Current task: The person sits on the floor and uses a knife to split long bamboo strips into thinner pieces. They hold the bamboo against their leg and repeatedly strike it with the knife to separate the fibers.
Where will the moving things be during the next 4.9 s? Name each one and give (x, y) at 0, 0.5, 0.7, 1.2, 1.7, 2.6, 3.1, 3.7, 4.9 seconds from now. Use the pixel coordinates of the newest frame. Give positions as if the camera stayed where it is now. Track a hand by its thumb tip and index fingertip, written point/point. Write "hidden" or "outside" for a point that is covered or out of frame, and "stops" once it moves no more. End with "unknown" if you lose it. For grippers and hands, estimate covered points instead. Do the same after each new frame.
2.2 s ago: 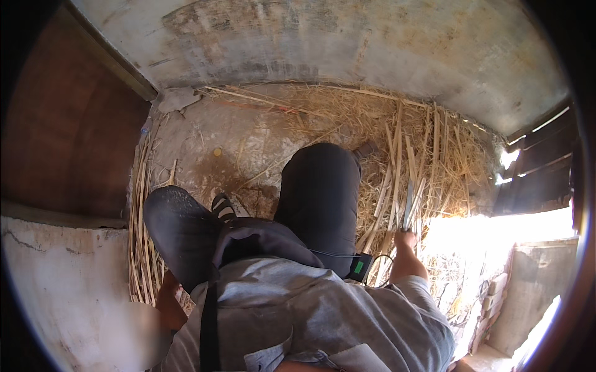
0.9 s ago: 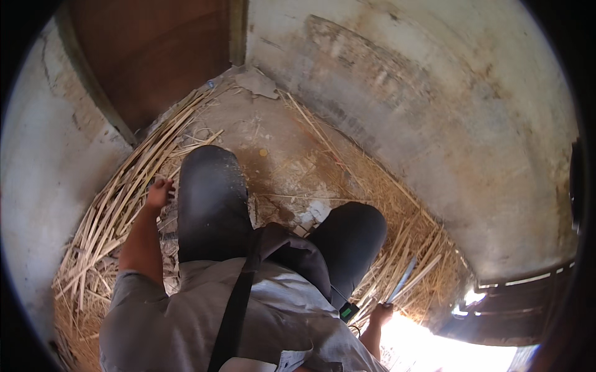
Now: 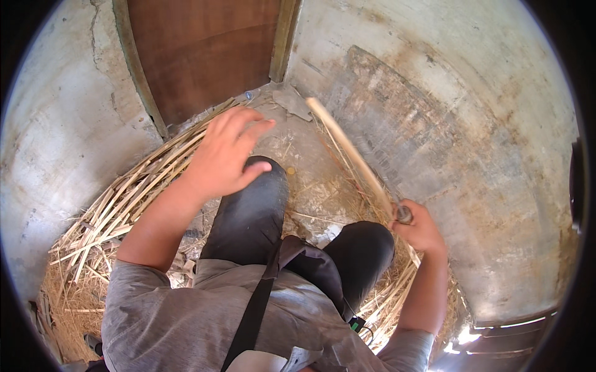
long-bladed knife: (384, 190) (291, 191) (289, 176) (301, 161) (330, 161) (310, 172) (311, 183) (319, 182) (287, 187)
long bamboo strip: (365, 173) (306, 205) (294, 192) (299, 181) (313, 178) (302, 178) (306, 177) (305, 174) (303, 179)
left hand: (264, 164)/(269, 125) (249, 194)/(244, 172) (234, 200)/(216, 192) (229, 213)/(210, 216) (238, 206)/(221, 206) (227, 210)/(207, 217) (227, 211)/(208, 217) (225, 203)/(208, 213) (229, 211)/(209, 214)
right hand: (391, 225)/(394, 212) (340, 219)/(336, 205) (335, 193)/(336, 181) (327, 194)/(333, 184) (337, 198)/(341, 193) (324, 204)/(330, 195) (319, 207)/(326, 197) (324, 209)/(328, 198) (315, 205)/(324, 198)

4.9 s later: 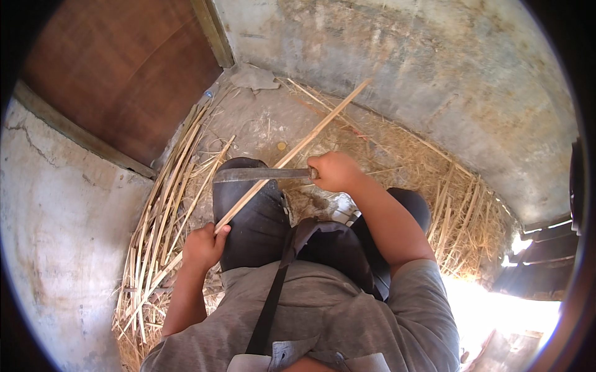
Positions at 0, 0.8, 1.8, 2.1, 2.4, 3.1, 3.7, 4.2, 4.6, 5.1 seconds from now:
long-bladed knife: (276, 174) (325, 134) (286, 169) (306, 144) (274, 177) (279, 170) (276, 179) (304, 150) (319, 138) (275, 178)
right hand: (312, 179)/(319, 167) (328, 160)/(334, 152) (317, 178)/(321, 168) (323, 173)/(328, 163) (312, 185)/(318, 174) (317, 178)/(320, 169) (316, 186)/(319, 175) (330, 174)/(335, 165) (331, 170)/(334, 161) (316, 185)/(320, 174)

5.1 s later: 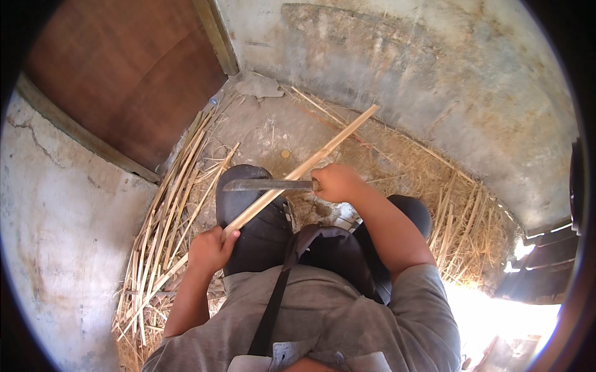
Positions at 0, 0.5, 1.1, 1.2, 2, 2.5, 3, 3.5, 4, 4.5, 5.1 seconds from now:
long-bladed knife: (278, 185) (326, 141) (345, 128) (332, 140) (282, 179) (328, 149) (334, 144) (322, 148) (277, 178) (321, 150) (328, 144)
right hand: (318, 192)/(323, 181) (341, 168)/(349, 158) (346, 157)/(356, 146) (339, 166)/(346, 153) (319, 192)/(323, 179) (337, 174)/(344, 162) (339, 170)/(346, 161) (328, 176)/(334, 167) (318, 193)/(323, 182) (333, 173)/(339, 162) (338, 168)/(344, 160)

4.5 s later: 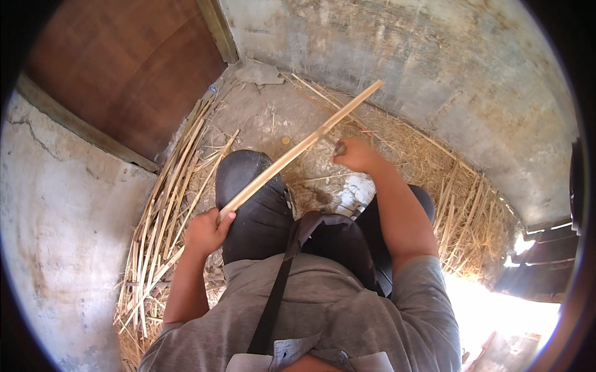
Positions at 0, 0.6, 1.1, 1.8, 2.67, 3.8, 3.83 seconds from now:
long-bladed knife: (322, 136) (329, 130) (347, 116) (342, 119) (330, 133) (346, 115) (346, 114)
right hand: (333, 159)/(340, 148) (339, 155)/(345, 146) (347, 147)/(354, 142) (341, 151)/(350, 146) (337, 155)/(344, 149) (345, 150)/(353, 143) (345, 150)/(353, 145)

